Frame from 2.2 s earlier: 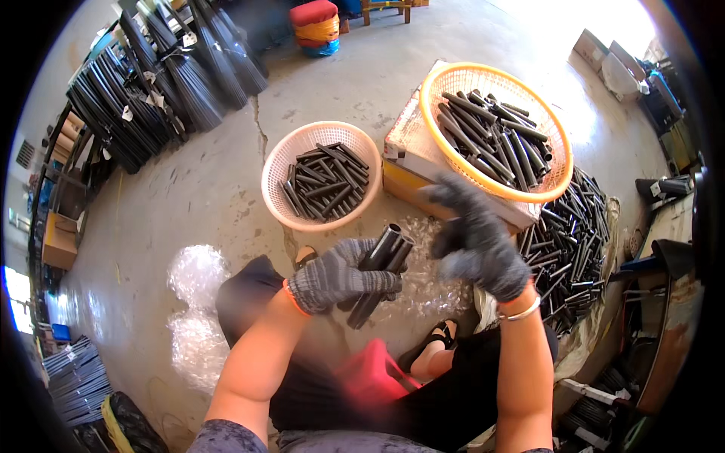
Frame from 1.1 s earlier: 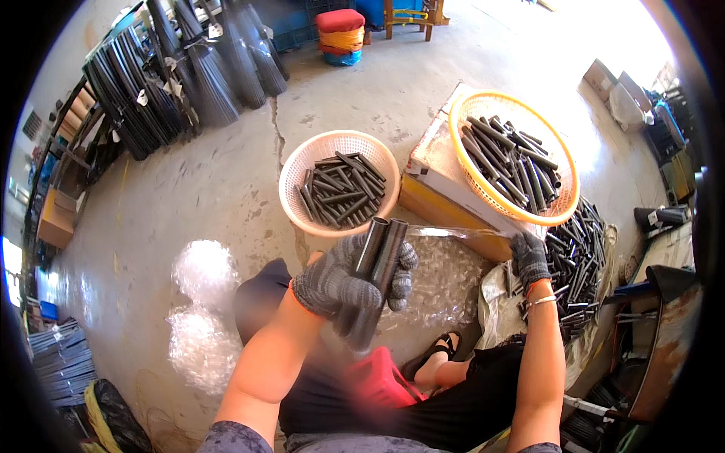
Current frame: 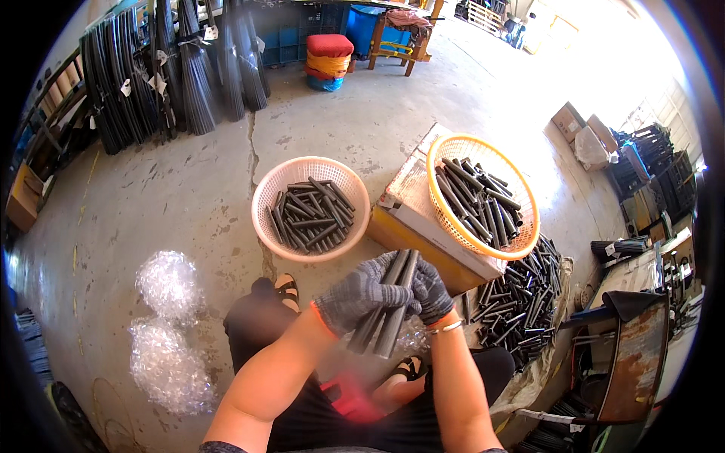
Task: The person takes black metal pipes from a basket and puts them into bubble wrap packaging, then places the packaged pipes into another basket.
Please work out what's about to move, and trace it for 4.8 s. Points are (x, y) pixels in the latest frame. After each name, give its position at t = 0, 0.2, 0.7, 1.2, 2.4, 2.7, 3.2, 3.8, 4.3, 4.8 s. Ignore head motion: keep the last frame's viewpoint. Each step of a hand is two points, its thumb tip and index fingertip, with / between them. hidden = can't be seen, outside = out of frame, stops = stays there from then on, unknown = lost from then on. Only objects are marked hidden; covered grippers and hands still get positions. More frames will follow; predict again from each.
pair of black metal pipes: (385, 301) (385, 299) (387, 302) (373, 284) (368, 289) (363, 270) (368, 287) (392, 312) (371, 290) (368, 283)
clear plastic film strip: hidden hidden (392, 231) hidden hidden hidden (404, 265) hidden hidden hidden
left hand: (410, 295)/(420, 265) (405, 276)/(412, 263) (410, 268)/(419, 268) (393, 256)/(399, 249) (391, 279)/(397, 261) (383, 261)/(389, 250) (390, 283)/(397, 274) (404, 277)/(412, 278) (370, 245)/(382, 242) (378, 244)/(385, 241)
right hand: (402, 277)/(395, 263) (395, 303)/(397, 296) (420, 259)/(403, 247) (401, 314)/(405, 310) (388, 298)/(384, 290) (411, 307)/(415, 299) (418, 270)/(417, 271) (403, 277)/(400, 280) (408, 283)/(410, 271) (417, 320)/(421, 322)

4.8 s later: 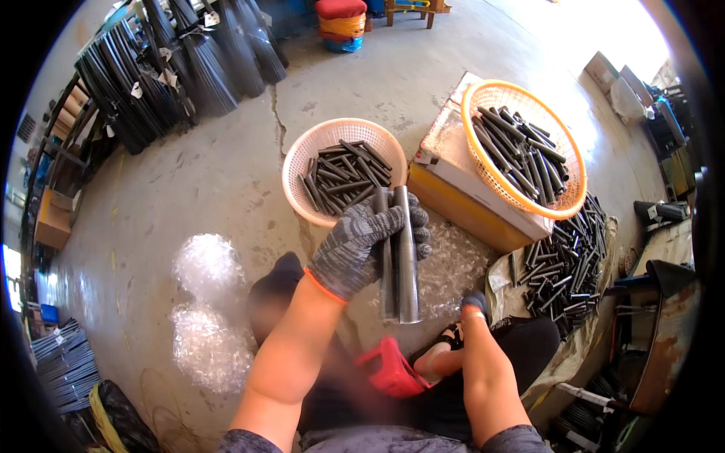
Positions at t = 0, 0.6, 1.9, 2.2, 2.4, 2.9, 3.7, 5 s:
pair of black metal pipes: (397, 254) (398, 252) (385, 235) (399, 233) (397, 237) (393, 232) (399, 228) (385, 211)
left hand: (404, 208)/(413, 204) (404, 210)/(413, 202) (393, 210)/(401, 197) (411, 214)/(418, 198) (408, 217)/(414, 202) (402, 222)/(408, 202) (405, 223)/(410, 203) (396, 211)/(403, 196)
right hand: (458, 283)/(463, 285) (446, 264)/(446, 264) (414, 239)/(404, 241) (474, 275)/(479, 273) (440, 237)/(438, 216) (464, 254)/(467, 256) (428, 237)/(415, 218) (414, 238)/(403, 223)

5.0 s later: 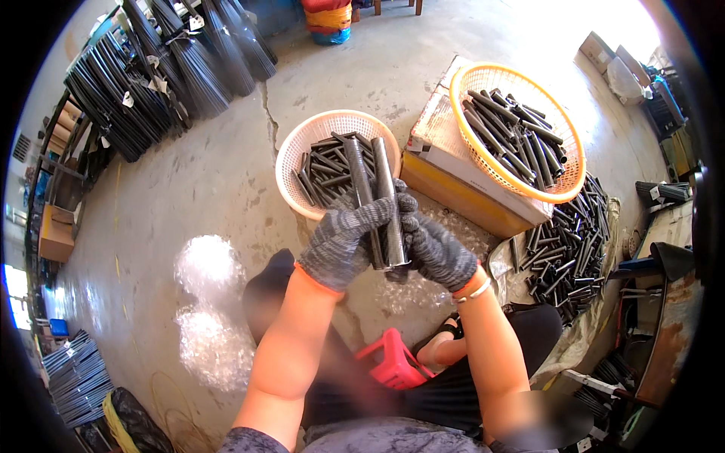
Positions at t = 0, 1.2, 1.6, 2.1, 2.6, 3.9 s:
pair of black metal pipes: (375, 203) (362, 195) (388, 214) (330, 183) (307, 182) (334, 107)
left hand: (386, 203)/(393, 186) (382, 204)/(390, 183) (405, 218)/(412, 202) (343, 177)/(342, 161) (311, 161)/(313, 152) (343, 89)/(352, 84)
right hand: (409, 228)/(398, 213) (429, 223)/(429, 195) (427, 237)/(423, 247) (445, 253)/(457, 240) (437, 256)/(429, 255) (446, 234)/(455, 216)

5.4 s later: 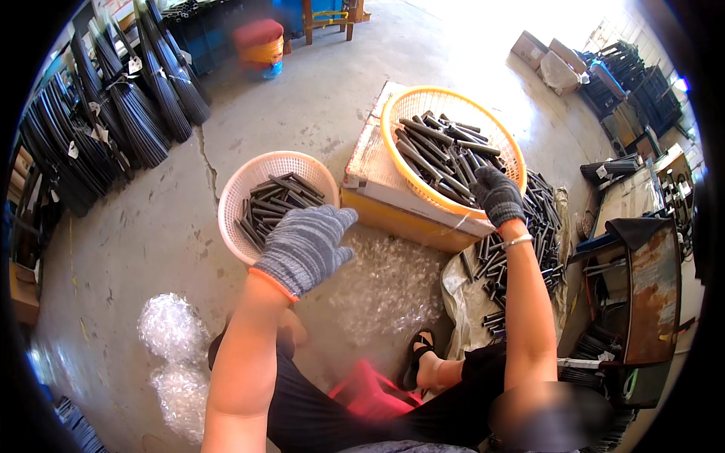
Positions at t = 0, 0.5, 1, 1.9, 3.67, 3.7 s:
pair of black metal pipes: hidden hidden (423, 155) (386, 193) (315, 225) (314, 219)
left hand: (347, 251)/(344, 216) (340, 254)/(335, 221) (347, 252)/(343, 215) (371, 211)/(363, 195) (319, 230)/(323, 216) (314, 226)/(318, 210)
right hand: (473, 186)/(478, 174) (426, 157)/(431, 149) (425, 169)/(429, 171) (434, 236)/(434, 219) (487, 186)/(494, 181) (493, 185)/(500, 179)

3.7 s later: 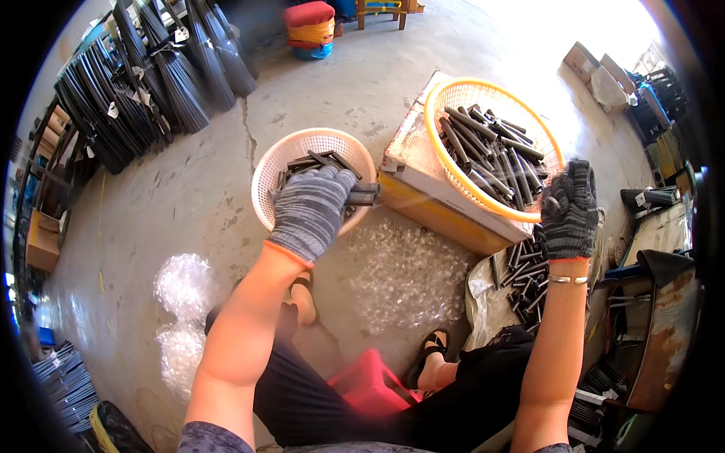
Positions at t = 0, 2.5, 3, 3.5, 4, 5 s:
pair of black metal pipes: (340, 194) (262, 157) (321, 174) (297, 171) (276, 161) (301, 176)
left hand: (339, 200)/(345, 185) (266, 128)/(274, 117) (340, 159)/(341, 142) (310, 147)/(311, 132) (288, 132)/(292, 120) (325, 141)/(328, 127)
right hand: (528, 184)/(536, 179) (373, 301)/(371, 292) (352, 250)/(348, 233) (400, 273)/(407, 256) (391, 317)/(392, 307) (396, 269)/(409, 247)

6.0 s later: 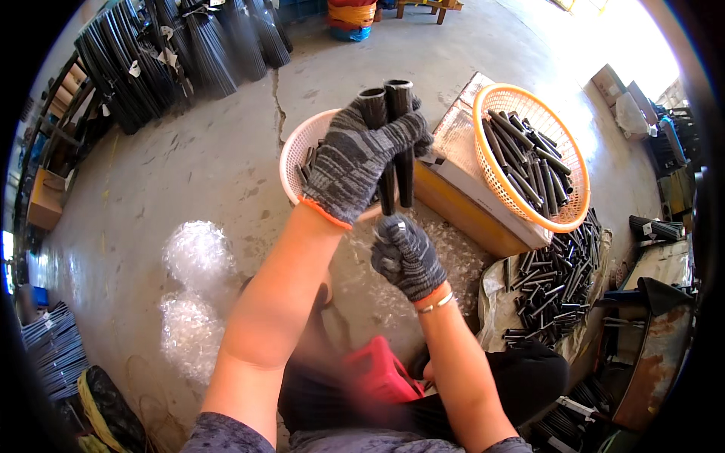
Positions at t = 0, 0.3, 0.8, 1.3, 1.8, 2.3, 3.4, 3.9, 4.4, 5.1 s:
pair of black metal pipes: (392, 146) (358, 141) (376, 145) (377, 146) (376, 150) (426, 172) (432, 156) (447, 160) (455, 169) (485, 180)
left hand: (420, 123)/(418, 110) (386, 103)/(385, 99) (397, 110)/(393, 104) (391, 112)/(393, 103) (394, 115)/(396, 107) (437, 149)/(436, 134) (443, 172)/(447, 159) (459, 191)/(459, 173) (473, 203)/(477, 185) (495, 219)/(488, 199)
right hand: (396, 237)/(386, 236) (413, 314)/(416, 307) (387, 273)/(390, 269) (412, 245)/(412, 217) (432, 290)/(433, 271) (463, 203)/(451, 190) (550, 245)/(551, 246) (552, 230)/(553, 231) (618, 230)/(618, 233) (503, 210)/(508, 201)

